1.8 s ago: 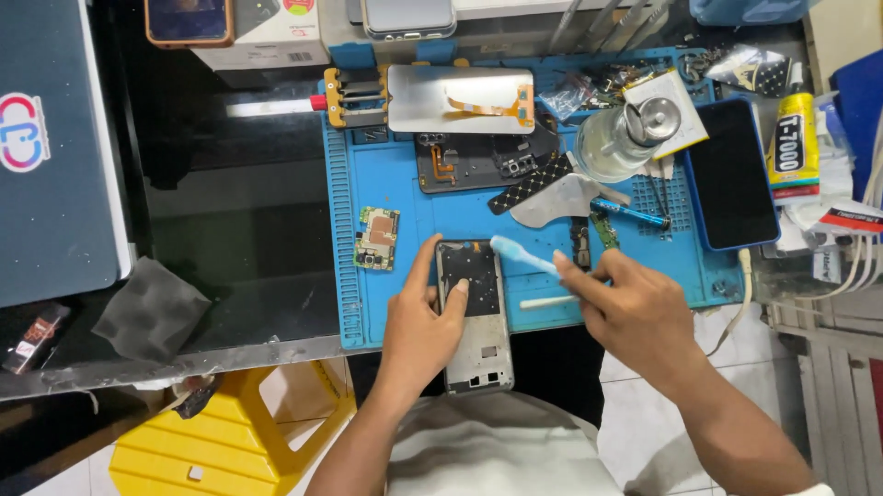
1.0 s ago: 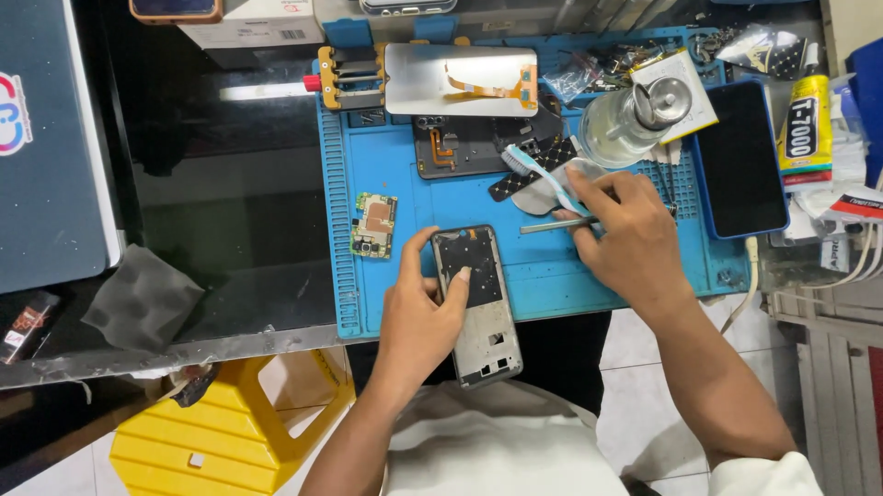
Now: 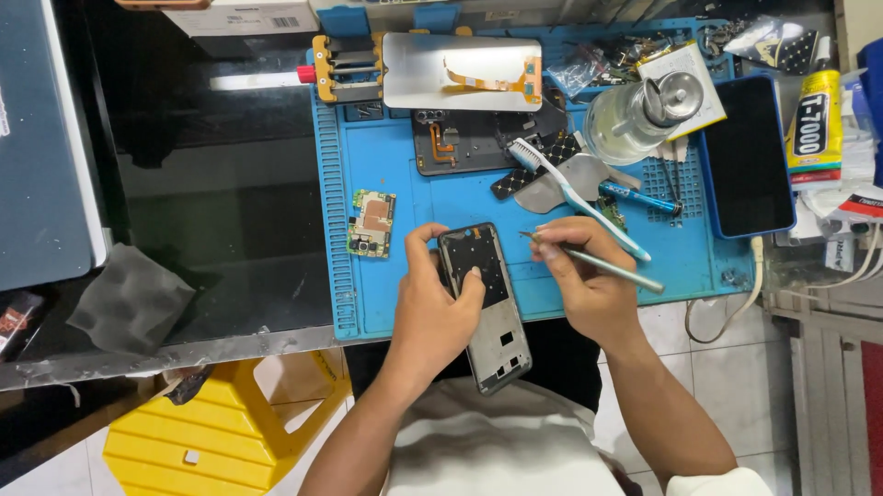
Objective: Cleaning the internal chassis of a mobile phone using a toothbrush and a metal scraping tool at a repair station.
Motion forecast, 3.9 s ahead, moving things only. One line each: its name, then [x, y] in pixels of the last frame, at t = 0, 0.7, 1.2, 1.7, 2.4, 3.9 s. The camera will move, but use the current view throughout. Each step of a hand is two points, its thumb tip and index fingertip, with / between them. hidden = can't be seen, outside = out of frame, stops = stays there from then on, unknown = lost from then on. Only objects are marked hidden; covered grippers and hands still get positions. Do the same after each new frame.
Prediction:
metal scraping knife: [593, 260] [574, 250] [579, 250] [563, 275] [559, 278] [567, 267]
right hand: [544, 240]/[539, 235] [523, 232]/[539, 238] [526, 238]/[547, 246] [514, 243]/[532, 262] [514, 244]/[531, 268] [518, 242]/[538, 259]

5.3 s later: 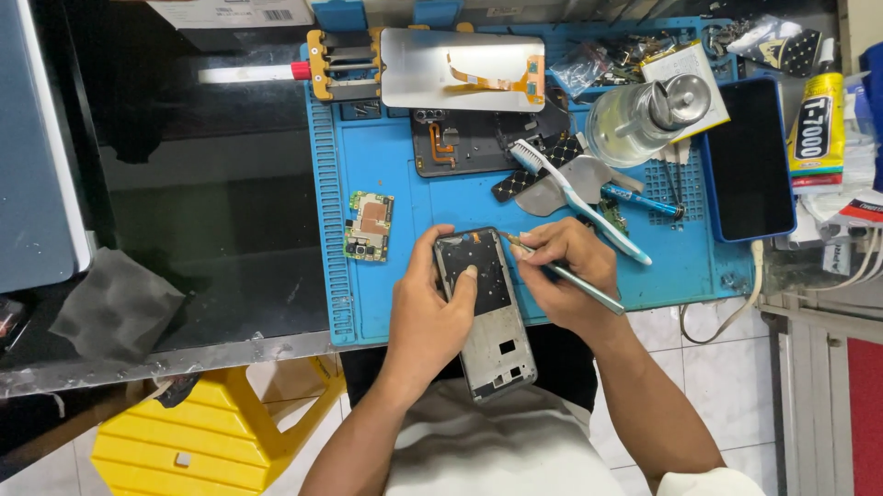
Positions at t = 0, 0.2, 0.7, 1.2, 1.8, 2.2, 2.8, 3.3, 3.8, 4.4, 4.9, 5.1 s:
metal scraping knife: [564, 274] [567, 273] [569, 277] [554, 300] [565, 292] [560, 293] [556, 296] [541, 303] [552, 299] [553, 294] [543, 303] [540, 307]
right hand: [517, 247]/[536, 265] [520, 244]/[538, 261] [519, 250]/[542, 270] [525, 263]/[531, 288] [518, 259]/[533, 280] [512, 259]/[526, 283] [506, 264]/[522, 286] [504, 265]/[515, 291] [506, 265]/[521, 289] [507, 262]/[525, 286] [501, 264]/[520, 294] [500, 265]/[520, 297]

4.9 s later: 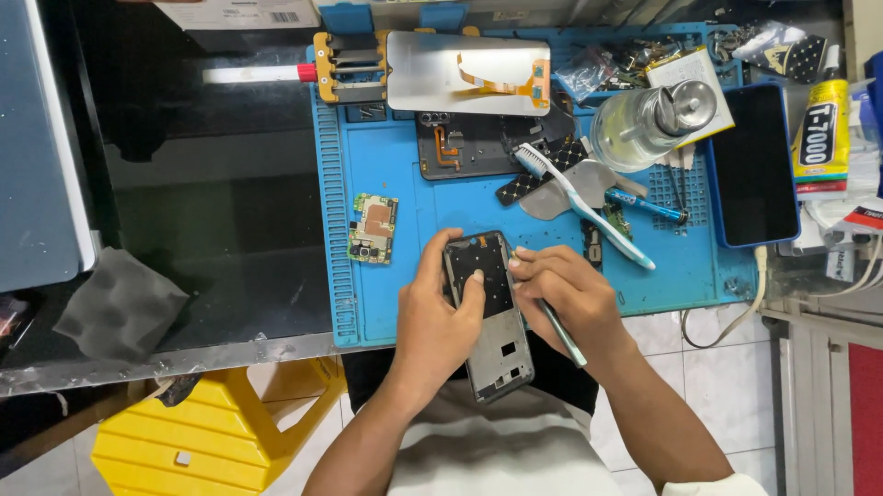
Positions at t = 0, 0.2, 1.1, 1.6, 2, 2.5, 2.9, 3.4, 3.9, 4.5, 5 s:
metal scraping knife: [546, 307] [544, 311] [535, 314] [543, 313] [589, 267] [576, 263] [573, 262] [574, 266] [577, 266] [565, 299] [560, 305]
left hand: [474, 281]/[463, 236] [474, 279]/[461, 235] [474, 280]/[464, 236] [473, 281]/[463, 233] [473, 280]/[447, 224] [478, 282]/[436, 217] [478, 279]/[433, 215] [476, 283]/[439, 221] [472, 281]/[444, 222] [473, 280]/[459, 232] [475, 278]/[461, 233]
right hand: [505, 268]/[523, 298] [504, 269]/[523, 301] [504, 275]/[517, 302] [513, 276]/[524, 304] [534, 251]/[556, 257] [518, 249]/[543, 255] [515, 250]/[540, 256] [518, 250]/[539, 260] [525, 247]/[541, 258] [521, 258]/[541, 283] [519, 262]/[538, 289]

